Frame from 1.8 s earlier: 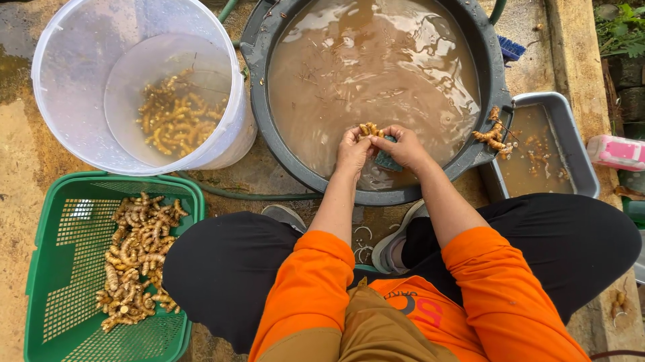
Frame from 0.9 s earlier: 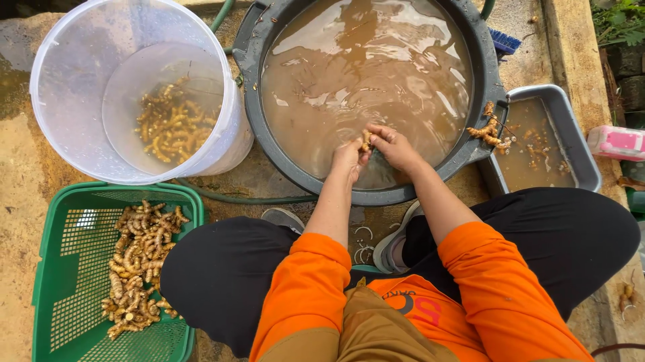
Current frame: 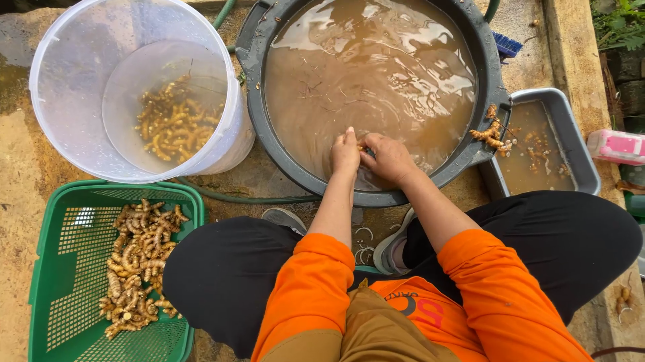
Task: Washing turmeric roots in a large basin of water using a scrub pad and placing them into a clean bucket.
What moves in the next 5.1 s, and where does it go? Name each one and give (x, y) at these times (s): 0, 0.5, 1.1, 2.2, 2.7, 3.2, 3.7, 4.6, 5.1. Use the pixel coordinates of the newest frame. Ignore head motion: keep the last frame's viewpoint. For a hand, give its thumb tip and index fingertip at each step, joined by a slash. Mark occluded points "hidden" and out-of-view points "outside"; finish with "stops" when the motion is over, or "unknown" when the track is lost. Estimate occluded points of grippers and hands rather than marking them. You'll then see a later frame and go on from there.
knobby yellow turmeric root: (361, 147) (355, 146) (351, 142) (360, 136) (356, 127) (362, 123) (363, 121) (353, 124) (360, 128)
left hand: (352, 128)/(355, 135) (345, 124)/(356, 135) (343, 127)/(352, 136) (354, 134)/(357, 133) (342, 127)/(348, 128) (362, 132)/(355, 123) (364, 127)/(357, 125) (352, 126)/(354, 120) (354, 126)/(361, 132)
right hand: (360, 152)/(364, 145) (381, 136)/(377, 132) (384, 140)/(376, 135) (383, 134)/(386, 130) (383, 145)/(378, 137) (373, 128)/(369, 131) (379, 122)/(376, 126) (393, 145)/(391, 137) (382, 130)/(388, 138)

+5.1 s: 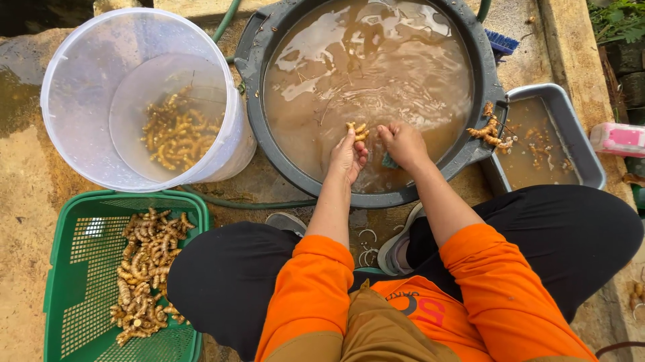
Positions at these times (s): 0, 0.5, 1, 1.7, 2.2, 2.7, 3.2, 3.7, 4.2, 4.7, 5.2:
green and yellow scrub pad: (389, 161) (383, 160) (382, 156) (386, 165) (436, 153) (447, 109) hidden hidden hidden (428, 127) (389, 149)
knobby yellow turmeric root: (358, 132) (364, 134) (357, 130) (360, 133) (329, 82) hidden hidden hidden hidden hidden hidden
small turmeric root piece: (488, 109) (488, 109) (488, 109) (488, 109) (488, 109) (488, 109) (488, 109) (487, 107) (479, 105) (409, 102) (348, 140)
left hand: (352, 130)/(359, 136) (357, 134)/(369, 137) (359, 136)/(363, 131) (372, 133)/(363, 129) (334, 84)/(324, 76) (164, 124)/(159, 129) (313, 79)/(289, 51) (369, 117)/(357, 99) (367, 121)/(357, 107) (376, 119)/(375, 107) (344, 135)/(349, 128)
right hand: (380, 132)/(385, 140) (373, 134)/(370, 129) (377, 136)/(370, 123) (376, 127)/(370, 148) (421, 129)/(425, 113) (433, 115)/(432, 98) (498, 112)/(511, 111) (488, 118)/(496, 115) (486, 113)/(487, 101) (412, 111)/(420, 103) (386, 125)/(387, 124)

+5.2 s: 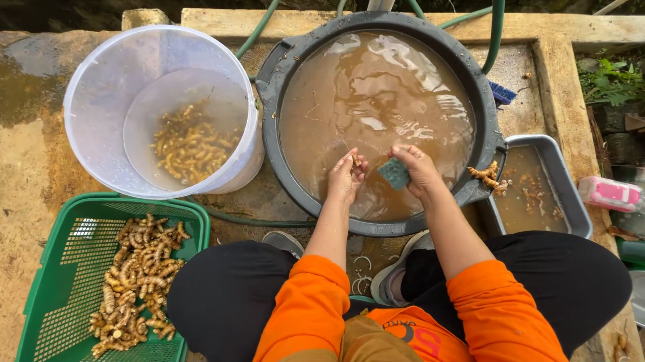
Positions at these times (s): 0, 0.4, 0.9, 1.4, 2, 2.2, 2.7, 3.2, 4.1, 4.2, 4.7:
green and yellow scrub pad: (394, 173) (376, 168) (377, 166) (374, 165) (376, 167) (380, 165) (379, 165) (382, 165) (378, 178) (379, 174) (379, 167)
small turmeric root piece: (356, 161) (364, 160) hidden hidden hidden (363, 158) (370, 159) (376, 161) hidden hidden hidden
left hand: (351, 156)/(356, 150) (362, 164)/(361, 156) (369, 167)/(369, 163) (362, 160)/(364, 153) (366, 160)/(363, 158) (359, 158)/(356, 156) (369, 166)/(370, 162) (367, 164)/(369, 162) (362, 162)/(364, 158) stops
right hand: (394, 150)/(394, 149) (372, 164)/(374, 152) (375, 161)/(372, 155) (370, 160)/(370, 157) (369, 165)/(369, 153) (379, 159)/(375, 148) (375, 157)/(376, 157) (377, 156)/(375, 152) (374, 161)/(375, 151) (368, 164)/(368, 155) (371, 160)/(375, 163)

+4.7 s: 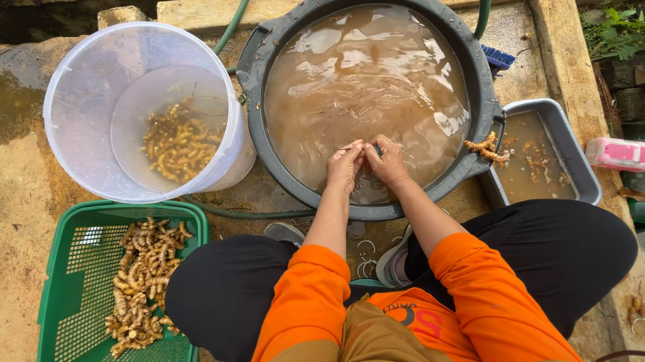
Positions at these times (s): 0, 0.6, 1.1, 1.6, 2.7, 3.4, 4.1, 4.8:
green and yellow scrub pad: (377, 152) (373, 163) (373, 163) (374, 161) (377, 173) (380, 164) (383, 148) hidden
small turmeric root piece: hidden hidden (360, 147) (361, 143) (360, 143) (354, 145) (358, 148) (372, 135)
left hand: (359, 145)/(359, 143) (358, 146)/(357, 141) (354, 146)/(356, 140) (362, 145)/(361, 137) (361, 147)/(361, 140) (359, 147)/(357, 139) (369, 145)/(365, 137) (363, 133)/(372, 125)
right hand: (368, 146)/(372, 148) (365, 149)/(362, 141) (366, 146)/(363, 142) (366, 145)/(365, 143) (368, 147)/(368, 150) (374, 140)/(381, 145) (372, 141)/(370, 129) (390, 124)/(387, 133)

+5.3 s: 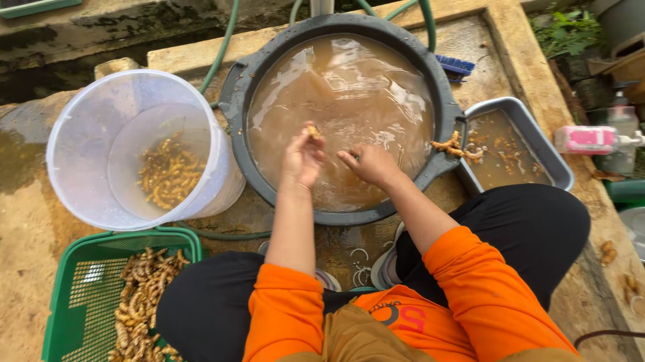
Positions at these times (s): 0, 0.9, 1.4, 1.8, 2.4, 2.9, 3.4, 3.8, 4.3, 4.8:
branched brown turmeric root: (448, 146) (377, 163) (342, 172) (345, 172) (344, 168) (347, 167) (345, 164) (356, 168) (353, 171) (343, 161)
left hand: (306, 130)/(309, 125) (319, 137)/(307, 133) (324, 149)/(340, 148) (336, 149)/(346, 141) (318, 153)/(356, 146) (301, 150)/(353, 141) (307, 150)/(348, 154) (338, 141)/(354, 147) (346, 140)/(352, 152) (312, 139)/(336, 149)
right hand: (341, 155)/(351, 158) (412, 130)/(417, 117) (374, 158)/(362, 135) (356, 169)/(355, 152) (346, 181)/(342, 174) (351, 181)/(345, 177) (347, 180)/(345, 175) (354, 158)/(352, 153) (360, 165)/(352, 155) (365, 166)/(362, 152)

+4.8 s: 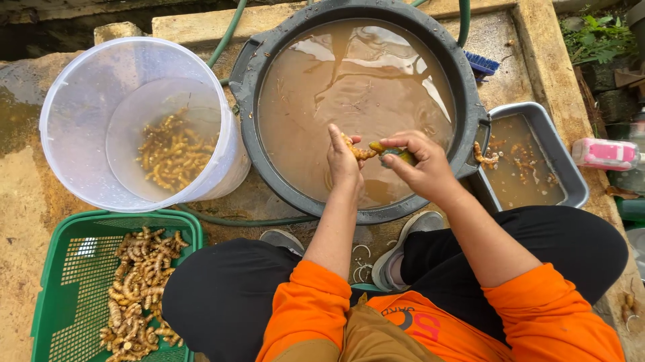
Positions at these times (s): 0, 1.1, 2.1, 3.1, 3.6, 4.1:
green and yellow scrub pad: (394, 154) hidden hidden (402, 138) (399, 140) hidden
branched brown turmeric root: (359, 152) hidden (371, 130) (380, 141) (387, 143) hidden
left hand: (329, 127)/(353, 139) (388, 144)/(379, 151) (373, 137)/(368, 118) (383, 143)/(382, 124) (385, 148)/(386, 135) (341, 169)/(337, 164)
right hand: (387, 160)/(385, 145) (376, 147)/(375, 154) (385, 141)/(382, 130) (395, 126)/(395, 125) (395, 130)/(395, 126) (377, 159)/(379, 137)

